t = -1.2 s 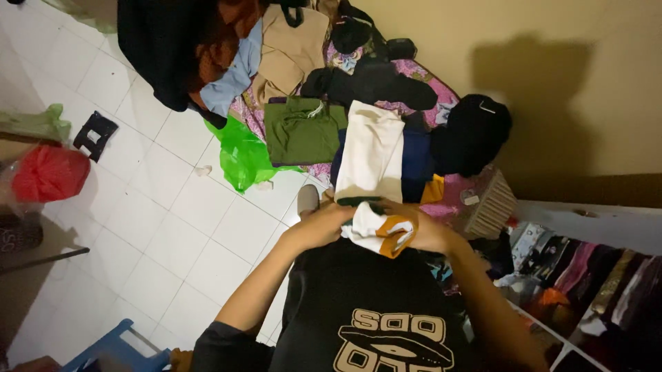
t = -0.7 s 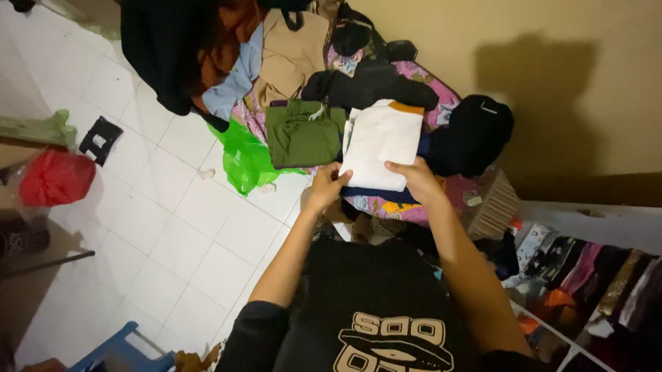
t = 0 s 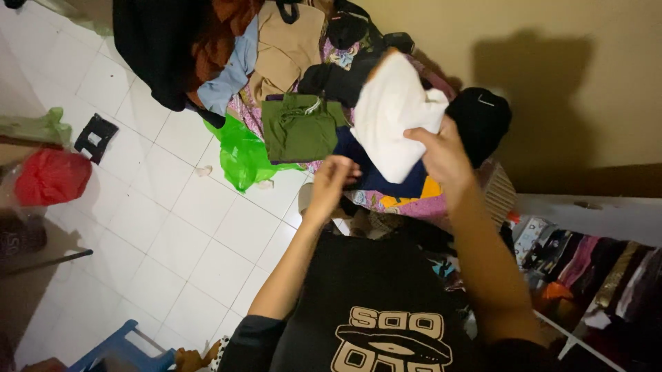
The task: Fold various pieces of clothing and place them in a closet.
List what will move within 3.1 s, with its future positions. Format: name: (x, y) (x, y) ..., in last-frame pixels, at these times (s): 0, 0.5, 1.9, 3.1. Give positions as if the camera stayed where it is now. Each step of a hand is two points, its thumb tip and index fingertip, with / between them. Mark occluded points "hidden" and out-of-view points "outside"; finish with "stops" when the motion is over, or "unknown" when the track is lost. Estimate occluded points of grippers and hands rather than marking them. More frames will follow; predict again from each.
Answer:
white shirt with orange trim: (395, 116) (389, 168) (401, 191) (401, 191)
black sock with grey patch: (421, 88) (421, 88) (406, 131) (390, 152)
left hand: (349, 166)/(353, 166) (369, 188)/(358, 166) (393, 204)/(391, 171) (380, 150)/(364, 129)
right hand: (411, 132)/(410, 110) (400, 163)/(401, 154) (406, 123)/(404, 121) (397, 162)/(395, 144)

